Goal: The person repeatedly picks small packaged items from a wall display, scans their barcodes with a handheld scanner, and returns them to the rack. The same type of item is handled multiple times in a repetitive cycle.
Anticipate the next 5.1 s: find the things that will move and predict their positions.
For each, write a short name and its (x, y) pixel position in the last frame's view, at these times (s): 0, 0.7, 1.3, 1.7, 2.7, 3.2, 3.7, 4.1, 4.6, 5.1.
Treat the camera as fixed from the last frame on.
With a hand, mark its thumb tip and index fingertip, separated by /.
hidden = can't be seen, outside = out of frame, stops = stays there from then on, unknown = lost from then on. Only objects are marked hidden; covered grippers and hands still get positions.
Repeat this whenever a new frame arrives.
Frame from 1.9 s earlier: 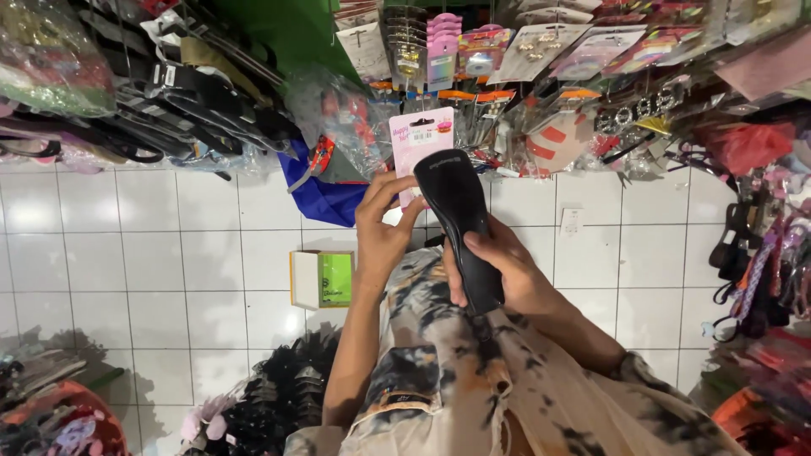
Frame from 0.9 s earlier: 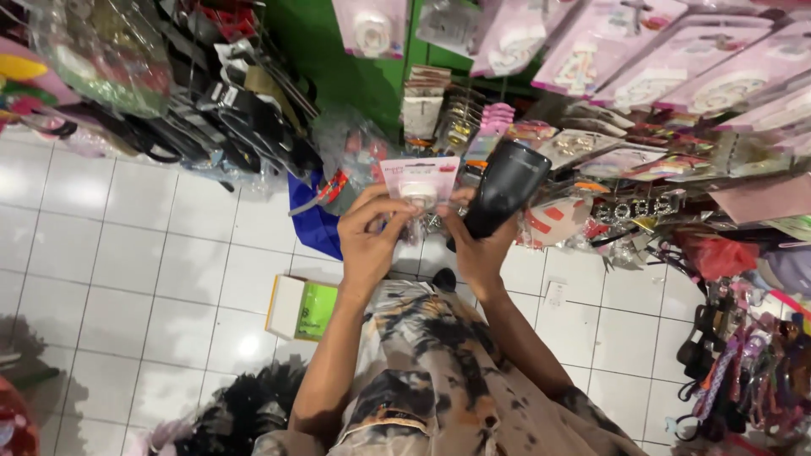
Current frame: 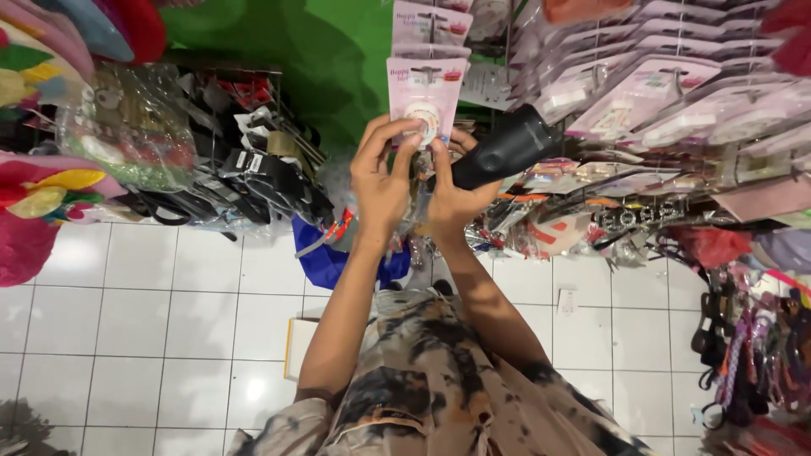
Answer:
black handheld barcode scanner: (502, 149) (495, 159) (532, 239) (537, 244) (540, 245) (555, 248) (535, 260) (528, 258) (516, 260) (502, 250)
pink number 0 candle pack: (424, 104) (399, 91) stops
pink number 1 candle pack: (485, 82) (485, 82) (485, 82) (482, 78) (503, 250) (520, 266) (506, 281) (490, 267) (472, 262) (460, 248)
left hand: (417, 140)/(418, 124) (417, 137)/(407, 114) (469, 115)/(422, 100) (456, 94)/(448, 81) (422, 276)/(419, 282) (459, 306)/(464, 301) (472, 290)/(467, 267) (461, 270)/(451, 253) (468, 281)/(464, 260) (461, 270)/(464, 255)
right hand: (438, 143)/(468, 133) (442, 154)/(479, 139) (492, 242)/(503, 242) (503, 250)/(513, 248) (515, 263)/(516, 252) (506, 278)/(521, 265) (491, 288)/(506, 267) (488, 288)/(504, 266) (478, 291)/(494, 269) (468, 276)/(480, 261)

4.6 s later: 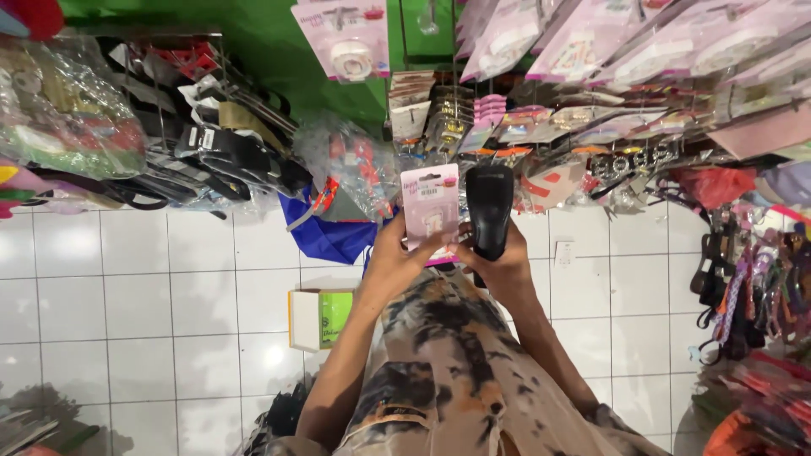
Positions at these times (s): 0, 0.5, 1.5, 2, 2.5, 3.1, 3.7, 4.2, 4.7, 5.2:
black handheld barcode scanner: (489, 212) (475, 203) (558, 201) (600, 189) (590, 196) (578, 198) (583, 204) (544, 207) (548, 206) (555, 246)
pink number 1 candle pack: (431, 213) (417, 202) (559, 194) (585, 206) (573, 222) (559, 231) (560, 230) (502, 242) (505, 218) (509, 206)
left hand: (441, 238)/(436, 216) (433, 226)/(435, 211) (509, 216)/(498, 194) (515, 218)/(518, 220) (507, 229)/(506, 238) (505, 203)/(505, 188) (513, 195)/(513, 190) (475, 204)/(479, 207) (483, 239)/(479, 215) (484, 226)/(479, 206)
right hand: (453, 247)/(468, 223) (443, 233)/(455, 217) (544, 226)/(539, 212) (562, 227)/(568, 213) (558, 232)/(563, 222) (538, 236)/(554, 213) (541, 237)/(560, 215) (507, 241)/(523, 218) (507, 234)/(520, 214) (565, 255)/(541, 247)

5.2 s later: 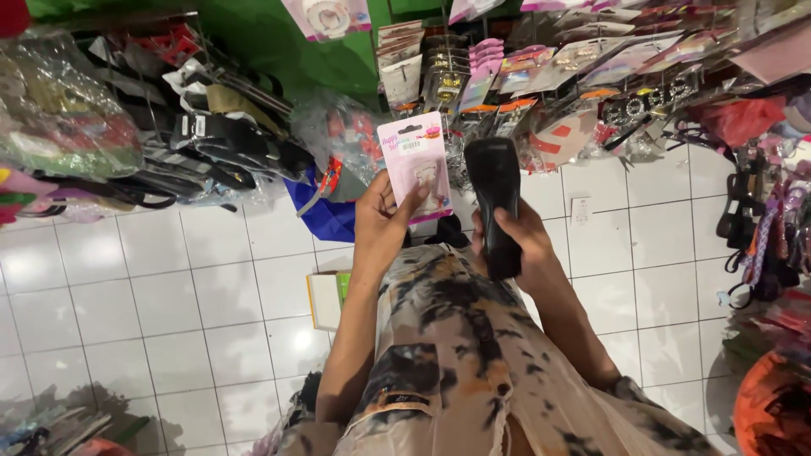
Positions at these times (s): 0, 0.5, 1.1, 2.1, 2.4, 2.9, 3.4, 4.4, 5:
black handheld barcode scanner: (495, 203) (454, 252) (450, 248) (533, 278) (605, 283) (733, 281) outside outside outside
pink number 1 candle pack: (416, 167) (396, 139) (418, 153) (484, 192) (525, 197) (629, 212) (773, 138) (734, 51) (734, 51)
left hand: (424, 191)/(419, 170) (410, 178)/(375, 156) (424, 197)/(422, 176) (496, 240)/(500, 216) (553, 270)/(564, 230) (664, 256)/(676, 216) outside (751, 67)/(744, 33) (750, 59)/(710, 33)
right hand: (501, 211)/(485, 206) (466, 263)/(432, 250) (458, 260)/(435, 226) (540, 300)/(517, 282) (583, 313)/(586, 278) (701, 279)/(700, 273) outside outside outside

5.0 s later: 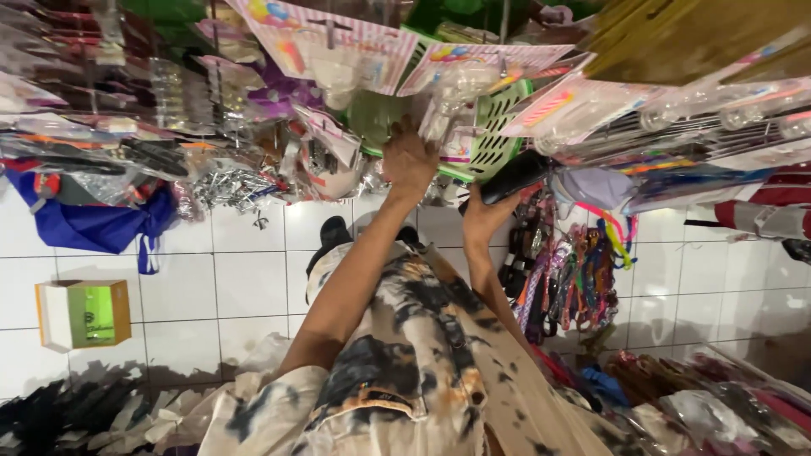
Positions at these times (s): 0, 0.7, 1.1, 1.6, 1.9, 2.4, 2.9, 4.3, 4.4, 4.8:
black handheld barcode scanner: (512, 179) (493, 201) (380, 224) (331, 244) (344, 244) (360, 227) (361, 203) (309, 322) (309, 322) (316, 314)
pink number 9 candle pack: (435, 120) (389, 185) (326, 238) (277, 262) (291, 250) (308, 237) (293, 237) (286, 228) (285, 229) (283, 234)
left hand: (429, 145)/(401, 117) (394, 213)/(378, 199) (332, 276)/(311, 256) (280, 300)/(274, 280) (289, 290)/(284, 268) (311, 284)/(308, 252) (317, 279)/(303, 257) (293, 274)/(290, 261) stops
right hand: (474, 181)/(508, 179) (456, 203)/(484, 196) (349, 254)/(363, 238) (300, 273)/(315, 253) (310, 269)/(328, 246) (331, 259)/(348, 235) (343, 253)/(350, 215) (313, 338)/(298, 322) (311, 341)/(296, 319) (320, 331)/(308, 321)

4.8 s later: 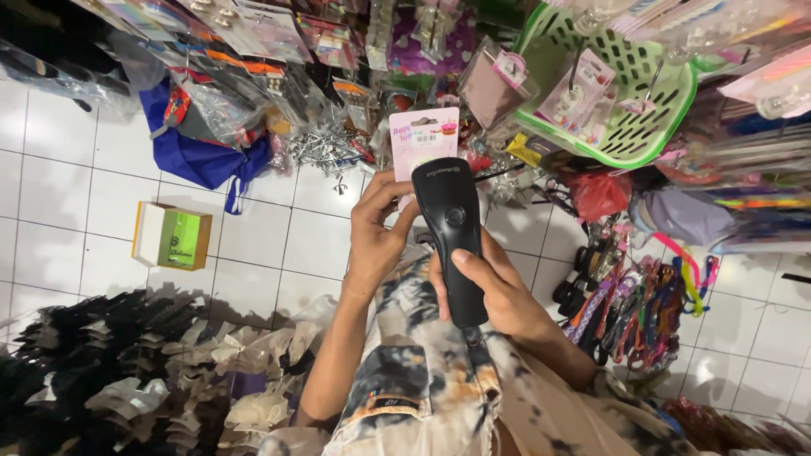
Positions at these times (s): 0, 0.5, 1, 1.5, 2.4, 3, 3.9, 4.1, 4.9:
black handheld barcode scanner: (454, 237) (459, 233) (502, 236) (475, 219) (514, 37) (505, 38) outside outside (527, 179)
pink number 9 candle pack: (424, 156) (427, 152) (415, 143) (414, 140) outside outside outside hidden hidden
left hand: (421, 203)/(422, 187) (425, 202)/(426, 186) (419, 183)/(419, 171) (414, 184)/(414, 171) (411, 28)/outside (400, 22)/outside outside outside (493, 161)/(496, 151)
right hand: (459, 252)/(440, 244) (466, 249)/(446, 247) (508, 265)/(478, 255) (466, 250)/(459, 232) (437, 43)/(471, 25) (430, 34)/(472, 16) outside outside (500, 204)/(522, 182)

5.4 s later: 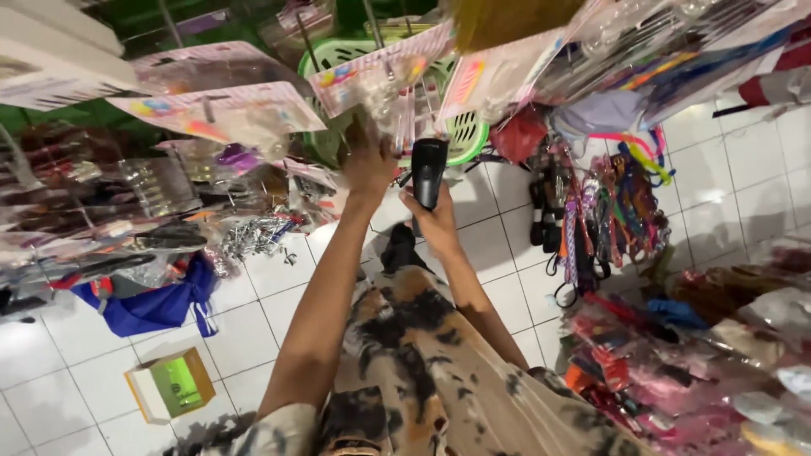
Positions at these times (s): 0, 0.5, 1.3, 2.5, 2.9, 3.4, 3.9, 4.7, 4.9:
black handheld barcode scanner: (427, 172) (423, 167) (392, 256) (250, 380) (246, 384) (250, 376) (294, 259) (240, 174) (238, 158)
pink number 9 candle pack: (399, 124) (389, 128) (276, 243) (217, 270) (212, 270) (214, 271) (199, 278) (103, 195) (104, 178)
left hand: (387, 138)/(355, 113) (371, 139)/(342, 115) (297, 271)/(261, 244) (249, 300)/(202, 280) (245, 300)/(199, 279) (245, 300)/(197, 279) (230, 303)/(181, 281) (135, 243)/(44, 233) (126, 233)/(42, 212)
right hand: (403, 195)/(416, 180) (401, 193)/(411, 182) (383, 272)/(383, 264) (258, 410)/(239, 385) (253, 412)/(236, 389) (259, 406)/(244, 381) (268, 312)/(274, 282) (178, 217)/(194, 184) (179, 201)/(192, 175)

